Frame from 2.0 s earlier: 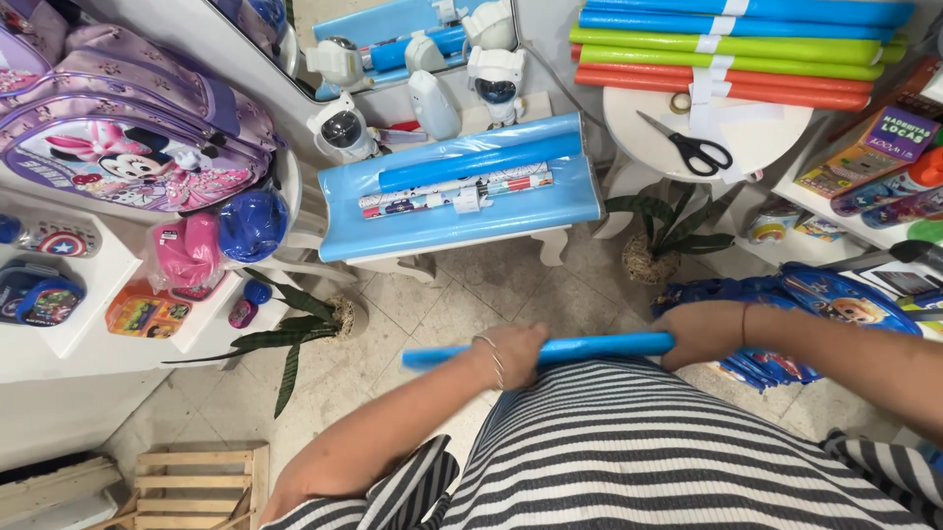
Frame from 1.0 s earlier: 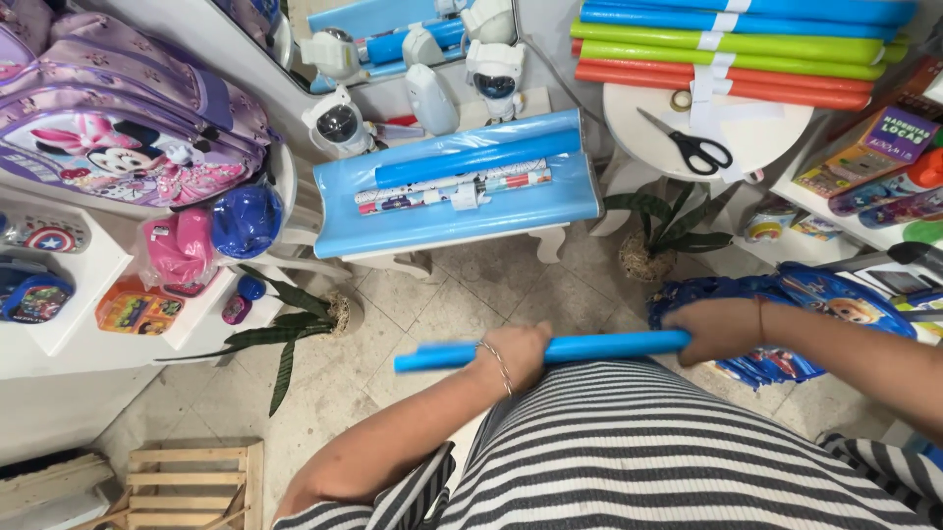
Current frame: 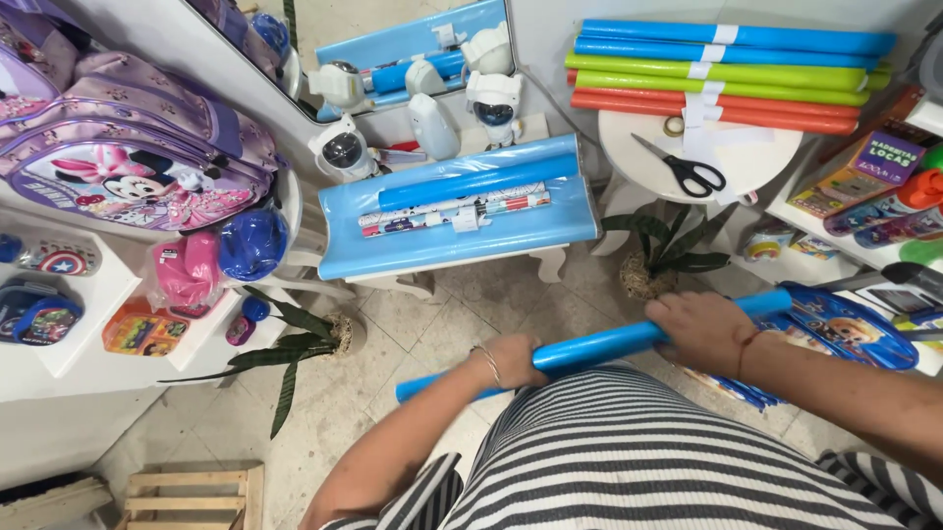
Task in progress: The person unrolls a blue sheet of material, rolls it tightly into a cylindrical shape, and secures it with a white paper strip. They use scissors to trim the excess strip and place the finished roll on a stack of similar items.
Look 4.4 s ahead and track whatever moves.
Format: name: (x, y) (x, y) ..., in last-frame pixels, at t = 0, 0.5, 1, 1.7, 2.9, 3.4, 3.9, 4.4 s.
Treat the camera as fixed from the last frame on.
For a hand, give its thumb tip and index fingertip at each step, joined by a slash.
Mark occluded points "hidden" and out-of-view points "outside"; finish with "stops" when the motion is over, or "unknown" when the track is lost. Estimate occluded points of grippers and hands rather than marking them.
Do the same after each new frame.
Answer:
rolled blue sheet: (597, 347) (552, 349) (533, 335) (501, 277) (534, 235) (539, 219) (553, 196) (616, 167)
white paper strip: (695, 128) (695, 128) (695, 128) (695, 128) (695, 128) (694, 117) (725, 66) (644, 111)
left hand: (548, 384)/(537, 360) (554, 373)/(537, 342) (531, 338)/(536, 327) (492, 297)/(493, 266) (530, 255)/(521, 240) (547, 235)/(539, 229) (561, 214)/(546, 210) (598, 182)/(592, 170)
right hand: (661, 353)/(652, 319) (651, 371)/(652, 343) (648, 357)/(644, 340) (706, 231)/(723, 237) (627, 279)/(634, 273) (678, 151)/(700, 147) (709, 108)/(719, 94) (623, 145)/(624, 147)

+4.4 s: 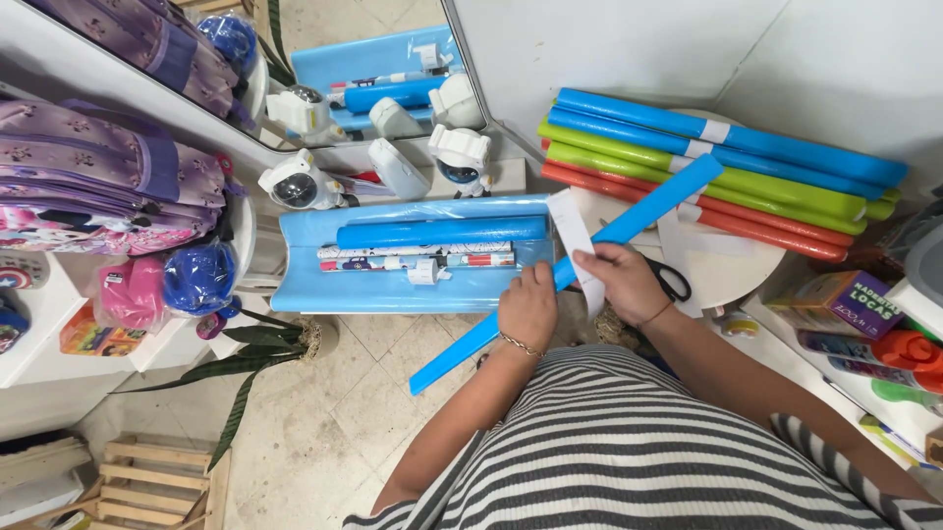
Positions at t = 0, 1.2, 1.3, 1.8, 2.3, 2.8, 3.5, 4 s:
rolled blue sheet: (566, 271) (551, 267) (551, 268) (549, 267) (561, 279) (557, 263) (551, 271) (544, 286)
white paper strip: (579, 253) (595, 308) (597, 309) (560, 276) (562, 283) (563, 270) (554, 276) (544, 293)
left hand: (544, 284)/(540, 269) (528, 305)/(521, 267) (527, 308)/(522, 269) (526, 306)/(518, 268) (549, 321)/(539, 288) (530, 303)/(523, 267) (551, 311)/(544, 265) (535, 334)/(554, 280)
right hand: (571, 257)/(575, 253) (555, 272)/(559, 291) (557, 275)/(562, 285) (569, 281)/(555, 250) (572, 276)/(561, 260) (556, 266)/(569, 275) (562, 281)/(575, 275) (560, 297)/(561, 268)

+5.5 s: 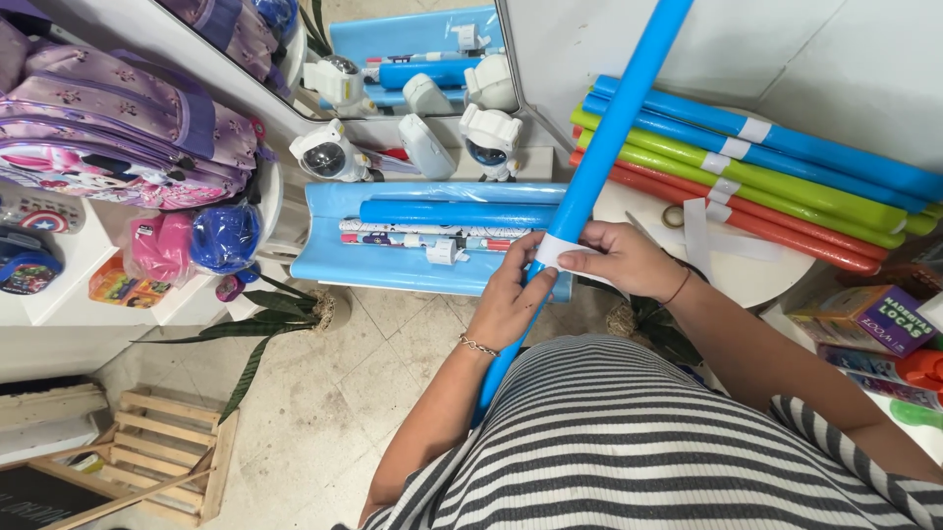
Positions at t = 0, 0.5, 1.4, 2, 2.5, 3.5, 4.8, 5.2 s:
rolled blue sheet: (558, 249) (562, 253) (574, 274) (563, 262) (564, 261) (563, 256) (592, 264) (584, 268)
white paper strip: (558, 252) (562, 256) (573, 277) (564, 265) (565, 263) (562, 258) (589, 266) (582, 271)
left hand: (549, 267)/(541, 234) (553, 276)/(552, 243) (557, 279)/(568, 251) (547, 264)/(571, 265) (544, 260)/(581, 285) (555, 262)/(570, 265) (596, 272)/(590, 281) (586, 277)/(583, 283)
right hand: (558, 260)/(550, 245) (556, 266)/(581, 265) (574, 295)/(557, 265) (572, 278)/(563, 249) (564, 278)/(555, 251) (570, 274)/(570, 253) (731, 308)/(766, 301) (736, 296)/(741, 307)

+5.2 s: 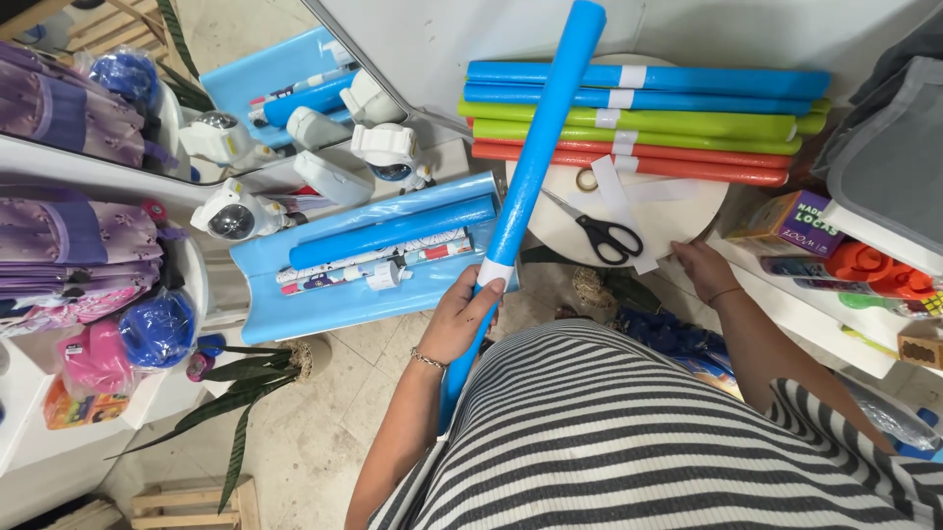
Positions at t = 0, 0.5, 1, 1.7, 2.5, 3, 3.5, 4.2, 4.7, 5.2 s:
rolled blue sheet: (497, 271) (498, 271) (498, 268) (492, 261) (478, 260) (465, 265) (472, 271) (463, 272) (472, 272) (460, 274)
white paper strip: (495, 274) (497, 274) (498, 270) (493, 262) (479, 262) (465, 265) (473, 273) (463, 273) (472, 273) (460, 274)
small clear tape roll: hidden (691, 263) (627, 242) (519, 260) (510, 263) (498, 267) (499, 267) (491, 265) (491, 277) (484, 282)
left hand: (498, 281)/(502, 284) (500, 281)/(503, 287) (502, 276)/(504, 279) (502, 271)/(492, 265) (474, 259)/(484, 265) (456, 260)/(480, 280) (469, 272)/(487, 283) (455, 278)/(465, 278) (452, 266)/(478, 282) (468, 288)/(463, 263)
right hand: (668, 238)/(676, 246) (679, 252)/(682, 253) (624, 241)/(634, 220) (516, 267)/(526, 250) (508, 270)/(517, 254) (503, 270)/(512, 275) (491, 271)/(505, 277) (488, 271)/(500, 268) (481, 281)/(499, 281) (491, 273)/(501, 294)

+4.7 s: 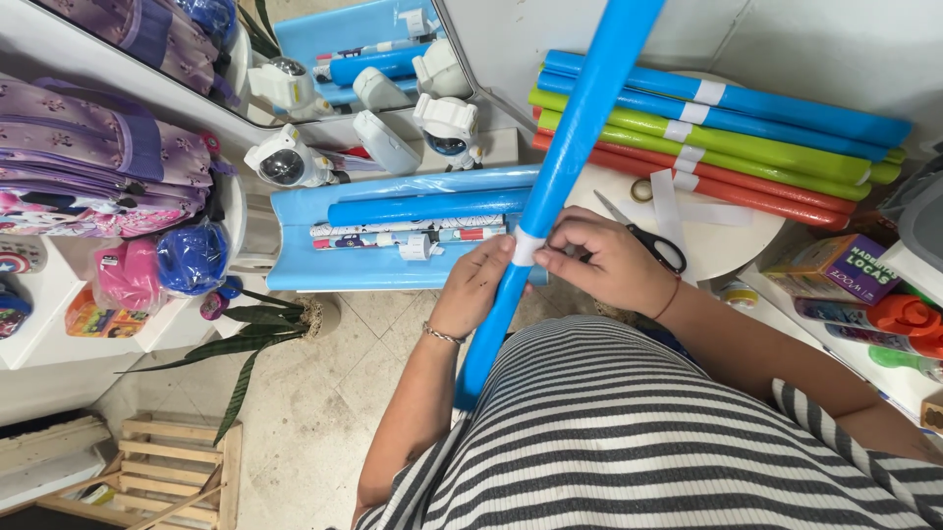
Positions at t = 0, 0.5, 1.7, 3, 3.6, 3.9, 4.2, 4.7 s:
rolled blue sheet: (528, 246) (516, 245) (515, 253) (511, 245) (514, 248) (506, 243) (513, 253) (513, 252)
white paper strip: (528, 247) (516, 245) (515, 255) (511, 245) (514, 248) (506, 243) (513, 255) (513, 253)
left hand: (511, 235)/(529, 258) (523, 259)/(519, 237) (519, 277)/(518, 250) (511, 262)/(512, 231) (524, 268)/(510, 229) (521, 270)/(494, 222) (503, 274)/(516, 240) (508, 258)/(508, 227)
right hand: (538, 255)/(554, 259) (554, 246)/(556, 270) (541, 245)/(549, 253) (542, 273)/(553, 260) (537, 260)/(555, 253) (547, 259)/(550, 260) (536, 253)/(548, 254) (544, 269)/(555, 280)

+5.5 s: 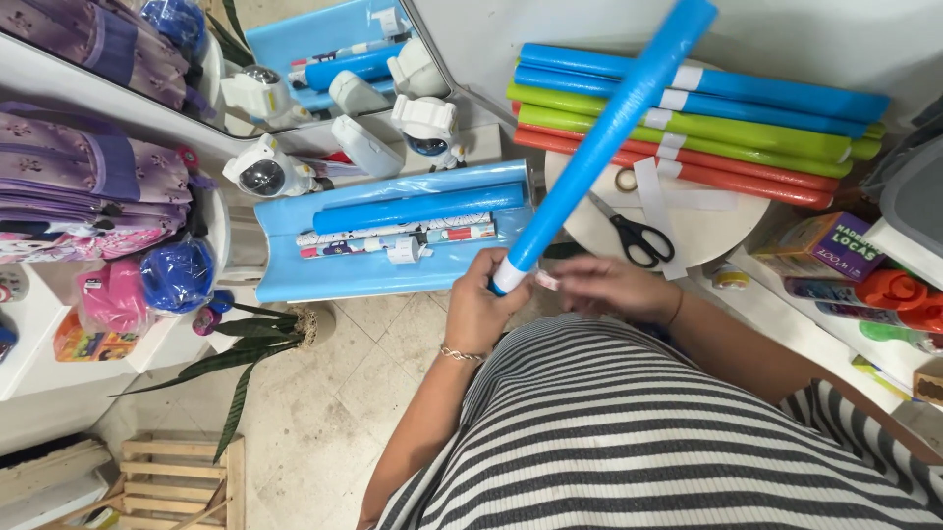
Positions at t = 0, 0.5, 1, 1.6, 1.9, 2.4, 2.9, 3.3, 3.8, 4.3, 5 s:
rolled blue sheet: (511, 271) (489, 251) (488, 253) (498, 261) (500, 261) (497, 260) (500, 255) (511, 259) (493, 256) (505, 250) (531, 254)
white paper strip: (510, 274) (487, 254) (487, 254) (497, 262) (499, 263) (496, 261) (499, 257) (510, 260) (492, 258) (504, 252) (531, 257)
black-handled scissors: (625, 228) (623, 225) (611, 244) (597, 259) (596, 261) (598, 256) (598, 252) (613, 256) (648, 251) (626, 217) (626, 217)
small clear tape roll: (547, 278) (522, 265) (522, 276) (529, 284) (534, 285) (537, 278) (537, 272) (538, 275) (527, 269) (544, 258) hidden
left hand: (534, 282)/(512, 255) (514, 264)/(496, 242) (511, 264)/(495, 244) (519, 278)/(505, 251) (522, 280)/(508, 253) (525, 273)/(512, 244) (528, 269)/(512, 242) (531, 272)/(516, 245) (517, 265)/(502, 241) (534, 257)/(514, 238) (554, 265)/(539, 241)
right hand: (564, 283)/(550, 276) (636, 254)/(655, 246) (653, 256)/(667, 241) (644, 264)/(674, 248) (643, 262)/(678, 251) (644, 260)/(676, 250) (642, 257)/(682, 242) (660, 259)/(695, 244) (678, 268)/(711, 258) (568, 265)/(564, 206) (645, 273)/(647, 273)

